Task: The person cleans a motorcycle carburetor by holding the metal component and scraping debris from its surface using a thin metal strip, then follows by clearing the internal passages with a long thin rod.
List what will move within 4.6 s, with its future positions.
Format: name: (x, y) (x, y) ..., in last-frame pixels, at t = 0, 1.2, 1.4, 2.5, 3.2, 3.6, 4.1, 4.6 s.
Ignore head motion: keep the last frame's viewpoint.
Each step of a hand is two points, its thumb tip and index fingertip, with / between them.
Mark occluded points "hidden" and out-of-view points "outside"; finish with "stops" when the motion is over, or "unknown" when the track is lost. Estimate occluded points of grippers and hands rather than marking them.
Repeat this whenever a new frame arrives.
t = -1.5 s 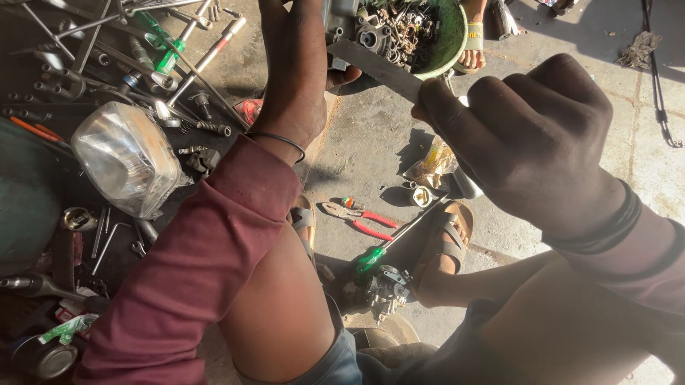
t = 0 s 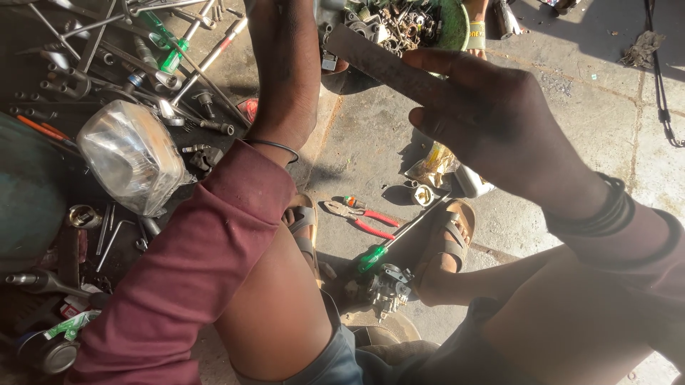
grey metal carburetor: (336, 21) (329, 24) (324, 17) (334, 23) (343, 21) (344, 25) stops
thin flat metal strip: (391, 71) (377, 83) (376, 78) (391, 67) (392, 76) (394, 77) (392, 74) (384, 79)
left hand: outside outside/(311, 0) outside outside outside outside outside outside
right hand: (418, 121)/(413, 72) (415, 117)/(398, 78) (416, 104)/(402, 83) (430, 88)/(427, 72) (435, 89)/(424, 74) (423, 104)/(419, 63) (408, 114)/(405, 69) (403, 114)/(400, 74)

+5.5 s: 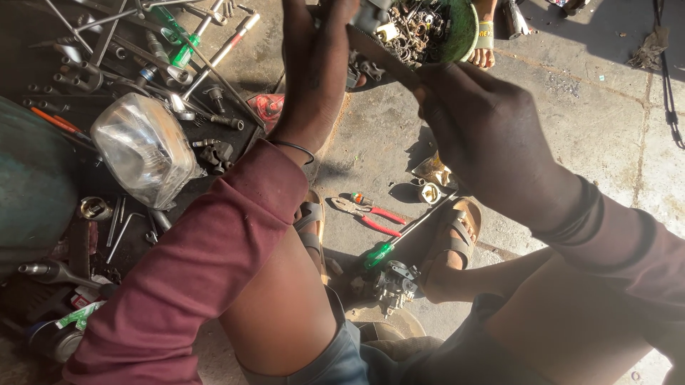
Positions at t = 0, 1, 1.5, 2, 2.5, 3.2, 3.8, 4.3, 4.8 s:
grey metal carburetor: (366, 21) (359, 24) (359, 25) (360, 23) (362, 26) (380, 36) (366, 30) stops
thin flat metal strip: (396, 68) (400, 75) (397, 79) (401, 88) (399, 90) (383, 111) (407, 87) (401, 92) (398, 101)
right hand: (419, 97)/(419, 91) (421, 98)/(411, 68) (433, 84)/(414, 78) (407, 134)/(410, 64) (411, 134)/(407, 72) (399, 149)/(387, 98) (428, 129)/(419, 77) (417, 127)/(405, 93) (424, 131)/(405, 90)

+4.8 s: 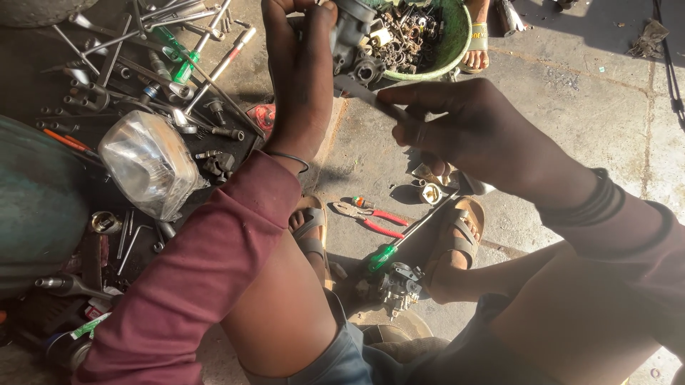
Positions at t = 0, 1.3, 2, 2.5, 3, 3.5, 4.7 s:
grey metal carburetor: (350, 38) (347, 42) (335, 39) (326, 34) (333, 34) stops
thin flat metal strip: (380, 104) (367, 77) (365, 80) (359, 73) (377, 77) (377, 77) (373, 88)
left hand: (323, 7)/(315, 8) (315, 7)/(311, 18) (297, 8)/(301, 19) outside outside/(291, 4) outside/(295, 2) outside
right hand: (406, 131)/(386, 93) (418, 119)/(385, 74) (395, 102)/(380, 83) (397, 106)/(378, 72) (401, 100)/(385, 70) (403, 102)/(391, 75) (407, 108)/(402, 121)

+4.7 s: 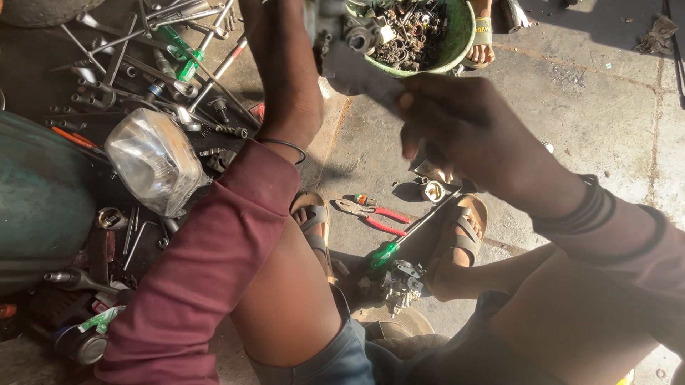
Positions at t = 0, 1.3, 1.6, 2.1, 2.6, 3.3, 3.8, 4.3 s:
thin flat metal strip: (375, 83) (360, 70) (365, 72) (363, 70) (354, 71) (347, 72) (362, 76) (369, 92)
left hand: outside outside/(291, 1) outside/(303, 3) (291, 0)/(304, 7) outside/(292, 1) outside/(285, 4) outside (299, 0)/(295, 4)
right hand: (409, 103)/(404, 117) (396, 100)/(378, 74) (403, 103)/(381, 75) (401, 99)/(377, 68) (387, 101)/(372, 74) (380, 103)/(364, 77) (385, 92)/(371, 83) (395, 100)/(385, 114)

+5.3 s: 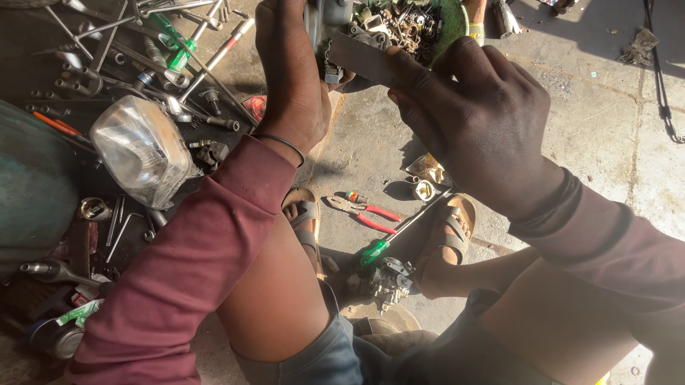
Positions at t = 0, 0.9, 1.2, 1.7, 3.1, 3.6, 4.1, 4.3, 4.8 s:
grey metal carburetor: (334, 21) (341, 28) (338, 33) (332, 33) hidden (337, 167) (354, 114) (375, 100) (393, 82)
thin flat metal strip: (372, 64) (371, 80) (364, 82) (361, 81) (400, 252) (371, 208) (354, 217) stops
left hand: outside/(315, 2) outside/(314, 13) (305, 7)/(306, 21) (301, 11)/(298, 27) unknown
right hand: (396, 99)/(394, 59) (402, 112)/(388, 66) (403, 119)/(383, 70) (377, 112)/(377, 77) (420, 237)/(408, 236) (406, 219)/(391, 198) (410, 163)/(412, 37) (406, 156)/(397, 56) (422, 141)/(408, 74)

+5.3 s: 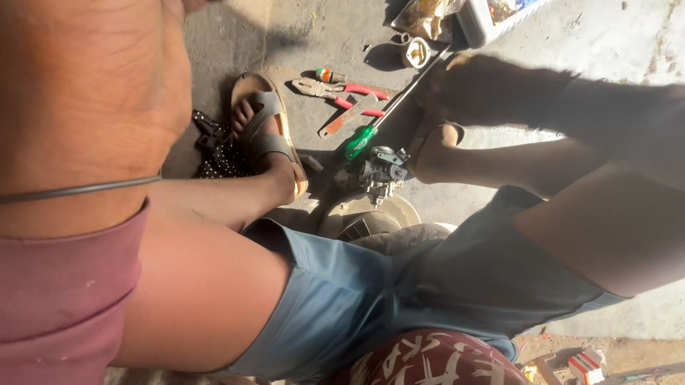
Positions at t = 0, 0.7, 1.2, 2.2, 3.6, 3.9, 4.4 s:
grey metal carburetor: hidden hidden outside (353, 4) outside (368, 1) (352, 4)
long green-handled screwdriver: (392, 107) (380, 115) outside hidden hidden hidden hidden
left hand: (317, 102)/(298, 88) (280, 92)/(268, 96) outside outside outside outside outside
right hand: (417, 42)/(412, 10) (342, 88)/(345, 68) outside unknown

